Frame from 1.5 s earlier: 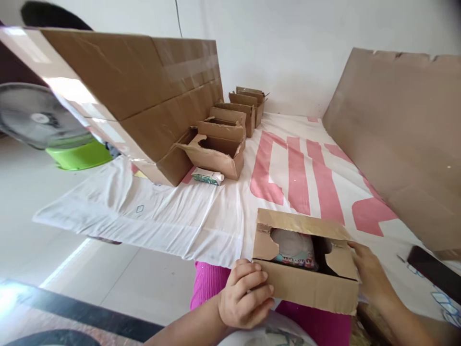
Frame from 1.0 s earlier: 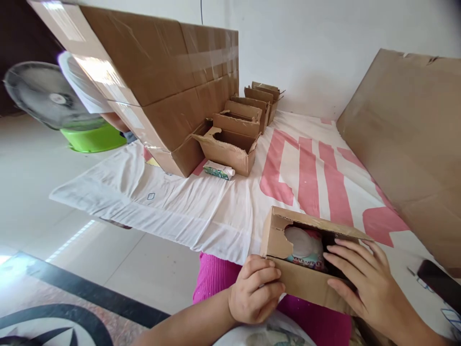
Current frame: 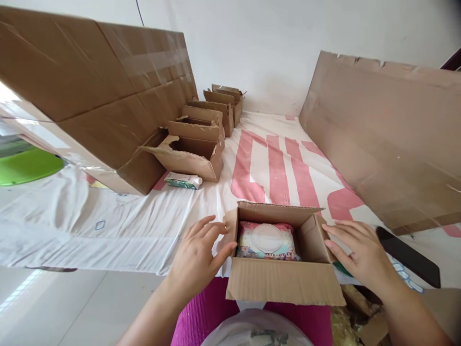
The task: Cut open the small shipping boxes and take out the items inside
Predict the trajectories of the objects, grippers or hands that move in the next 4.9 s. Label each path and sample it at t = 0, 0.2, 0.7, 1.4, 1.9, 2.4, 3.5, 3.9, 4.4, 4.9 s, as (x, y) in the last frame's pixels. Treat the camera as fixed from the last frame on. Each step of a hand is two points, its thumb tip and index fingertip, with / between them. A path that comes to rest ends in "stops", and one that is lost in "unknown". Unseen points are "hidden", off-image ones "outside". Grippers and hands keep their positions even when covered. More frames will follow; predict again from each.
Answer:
small cardboard box with notched flaps: (281, 252) (283, 250) (282, 259) (284, 264) (277, 261) (240, 231) (183, 185) (205, 191) stops
pack of wet wipes: (267, 241) (267, 241) (267, 241) (265, 261) (270, 258) (378, 240) (295, 242) (297, 241) (299, 238) (284, 179)
left hand: (232, 241)/(228, 233) (239, 259)/(238, 227) (242, 284)/(241, 277) (241, 298)/(241, 288) (239, 285)/(238, 281) (201, 242)/(196, 246) (146, 201)/(147, 193) (237, 242)/(245, 235) (272, 241)/(268, 218) (270, 187)/(264, 174)
right hand: (330, 241)/(325, 228) (329, 238)/(323, 229) (288, 261)/(279, 228) (295, 260)/(283, 239) (297, 246)/(292, 250) (406, 215)/(403, 218) (312, 235)/(309, 234) (312, 238)/(310, 232) (304, 249)/(311, 238) (288, 190)/(293, 181)

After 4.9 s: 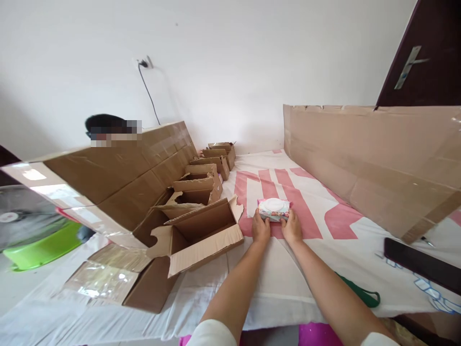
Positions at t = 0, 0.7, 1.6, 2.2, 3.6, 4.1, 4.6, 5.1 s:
small cardboard box with notched flaps: (202, 234) (202, 234) (205, 230) (200, 238) (202, 227) (204, 218) (205, 219) (187, 227)
pack of wet wipes: (274, 209) (275, 231) (247, 268) (245, 275) (215, 263) (215, 255) stops
left hand: (266, 218)/(258, 207) (269, 237)/(253, 227) (202, 253)/(200, 254) (240, 304)/(239, 261) (204, 280)/(205, 251) (202, 273)/(207, 244) (200, 275)/(208, 248) (197, 282)/(202, 253)
right hand: (283, 217)/(286, 208) (285, 212)/(293, 224) (259, 251)/(269, 255) (258, 266)/(261, 268) (251, 273)/(254, 270) (250, 272)/(254, 270) (232, 237)/(236, 221) (219, 193)/(222, 187)

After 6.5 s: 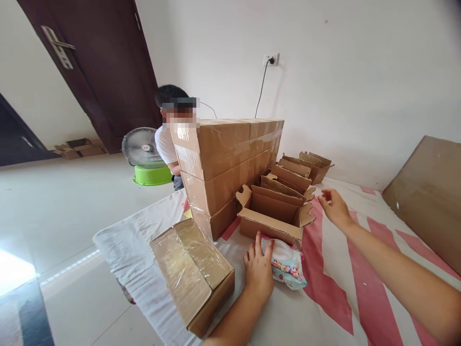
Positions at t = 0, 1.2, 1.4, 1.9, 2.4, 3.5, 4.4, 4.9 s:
small cardboard box with notched flaps: (274, 215) (264, 208) stops
pack of wet wipes: (284, 262) (257, 246) stops
small cardboard box with glossy tape: (193, 273) (193, 273) (193, 273) outside outside outside outside outside
left hand: (263, 267)/(272, 241) (278, 312)/(285, 286) (190, 279)/(187, 263) (237, 296)/(232, 273) outside outside unknown
right hand: (318, 197)/(320, 194) outside/(272, 313) outside outside outside unknown

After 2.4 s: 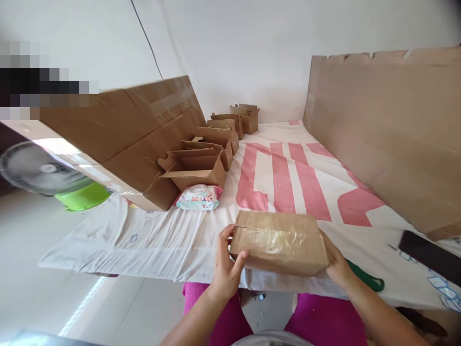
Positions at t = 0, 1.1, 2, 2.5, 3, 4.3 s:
small cardboard box with glossy tape: (279, 244) (278, 229) (278, 229) (278, 230) (246, 233) (230, 236)
green utility knife: (364, 276) (364, 276) (364, 276) (364, 276) (335, 252) (307, 224)
left hand: (239, 250)/(231, 228) (273, 294)/(273, 298) (280, 288)/(284, 290) (238, 229)/(238, 210) (218, 252)/(223, 240) (215, 252)/(221, 240)
right hand: (318, 242)/(308, 223) (310, 309)/(308, 293) (455, 286)/outside (314, 268)/(320, 236) (316, 244)/(315, 233) (259, 231)/(251, 238)

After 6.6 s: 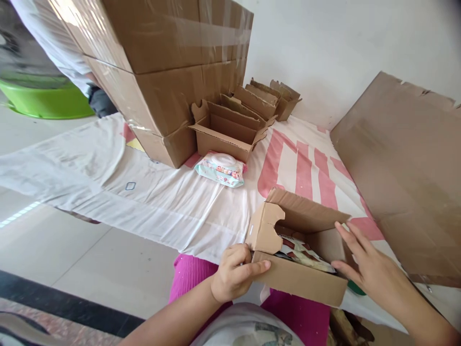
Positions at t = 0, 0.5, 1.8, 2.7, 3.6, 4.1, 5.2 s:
small cardboard box with glossy tape: (301, 248) hidden (303, 246) (320, 250) (302, 243) (301, 239) (293, 231)
white snack pouch: (304, 253) (304, 253) (304, 253) (304, 253) (304, 253) (291, 252) (288, 241)
left hand: (257, 265)/(271, 263) (248, 231)/(245, 220) (255, 228)/(250, 226) (300, 297)/(303, 293) (276, 264)/(274, 241) (269, 263)/(265, 259) (268, 259)/(269, 251)

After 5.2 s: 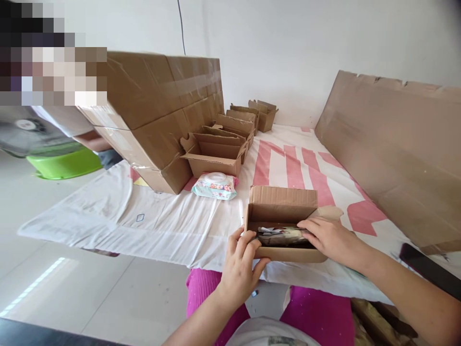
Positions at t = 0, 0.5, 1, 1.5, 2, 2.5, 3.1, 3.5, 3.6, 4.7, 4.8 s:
small cardboard box with glossy tape: (285, 226) (285, 227) (265, 214) (229, 199) (206, 199) (187, 197) (179, 202) stops
white snack pouch: (282, 235) (283, 237) (395, 185) (296, 249) (298, 250) (297, 251) (295, 253) (290, 184) (289, 179) (288, 187) (287, 190)
left hand: (263, 254)/(261, 246) (262, 256)/(262, 248) (234, 239)/(231, 235) (198, 227)/(194, 221) (178, 227)/(173, 222) (158, 219)/(152, 205) (265, 262)/(271, 241) (277, 188)/(275, 182) (280, 180)/(276, 176) (285, 192)/(278, 185) (286, 196)/(279, 188)
right hand: (306, 230)/(298, 228) (305, 233)/(304, 236) (418, 210)/(419, 205) (319, 246)/(314, 244) (315, 251)/(319, 234) (308, 257)/(311, 237) (312, 256)/(306, 243) (301, 196)/(300, 191) (299, 188)/(300, 185) (307, 188)/(302, 185) (307, 188)/(302, 186)

